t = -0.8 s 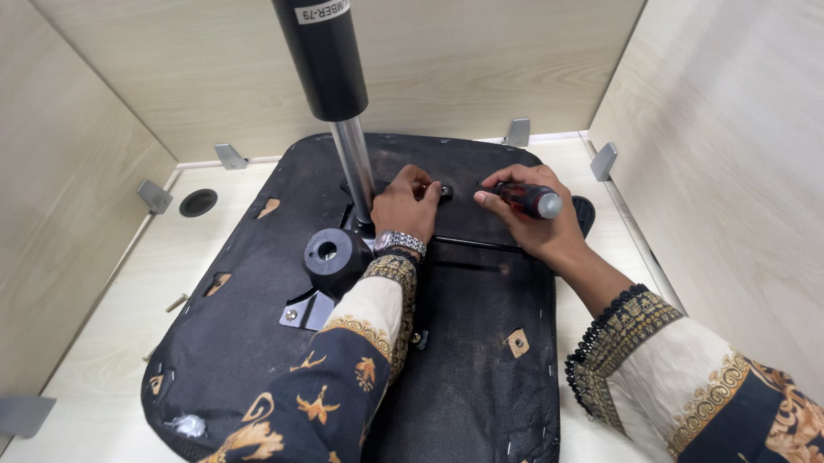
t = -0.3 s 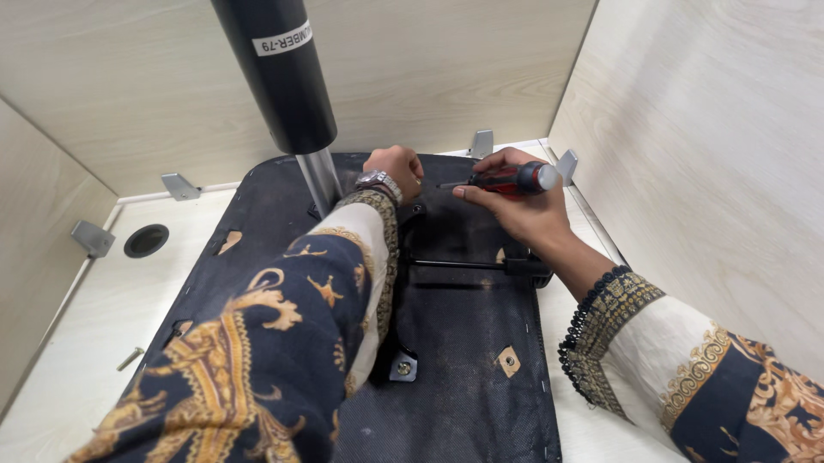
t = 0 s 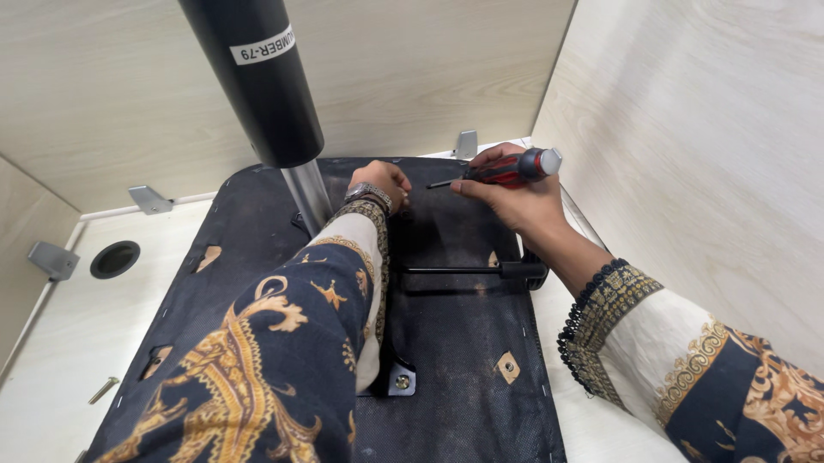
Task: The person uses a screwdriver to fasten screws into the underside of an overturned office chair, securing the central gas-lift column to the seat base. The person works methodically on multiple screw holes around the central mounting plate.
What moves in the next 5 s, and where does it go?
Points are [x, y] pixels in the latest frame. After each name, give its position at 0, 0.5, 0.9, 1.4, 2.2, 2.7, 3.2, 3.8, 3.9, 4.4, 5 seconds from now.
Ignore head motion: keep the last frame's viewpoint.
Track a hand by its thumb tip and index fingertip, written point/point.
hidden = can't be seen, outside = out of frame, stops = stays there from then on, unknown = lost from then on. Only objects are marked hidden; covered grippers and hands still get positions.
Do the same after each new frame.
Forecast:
red and black screwdriver: [507, 170] [502, 163] [502, 167] [499, 166] [485, 173] [481, 172] [480, 163] [438, 156] [437, 153] [433, 145] [428, 144]
left hand: [406, 203]/[406, 196] [394, 200]/[396, 197] [400, 204]/[403, 197] [405, 211]/[407, 207] [410, 212]/[402, 210] [401, 204]/[403, 205] [398, 207]/[400, 210] [401, 210]/[390, 202] stops
right hand: [453, 188]/[474, 170] [469, 186]/[473, 169] [469, 190]/[474, 171] [462, 187]/[482, 165] [454, 192]/[470, 175] [450, 192]/[466, 176] [453, 175]/[466, 172] [416, 172]/[434, 160] [415, 171]/[434, 158] [412, 165]/[429, 161] [408, 165]/[426, 159]

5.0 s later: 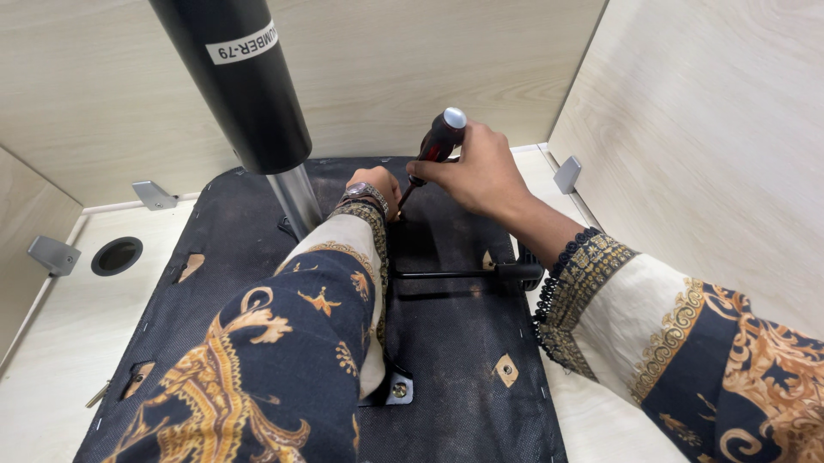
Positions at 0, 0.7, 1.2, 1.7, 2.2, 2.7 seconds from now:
red and black screwdriver: [434, 148] [412, 151] [415, 156] [404, 163] [408, 153] [404, 155]
left hand: [395, 215]/[396, 209] [399, 205]/[395, 194] [399, 209]/[399, 198] [402, 203]/[392, 188] [402, 208]/[398, 202] [391, 209]/[385, 197]
right hand: [412, 169]/[432, 163] [413, 156]/[406, 123] [396, 139]/[447, 132] [391, 145]/[409, 136] [415, 163]/[408, 133] [385, 128]/[421, 130]

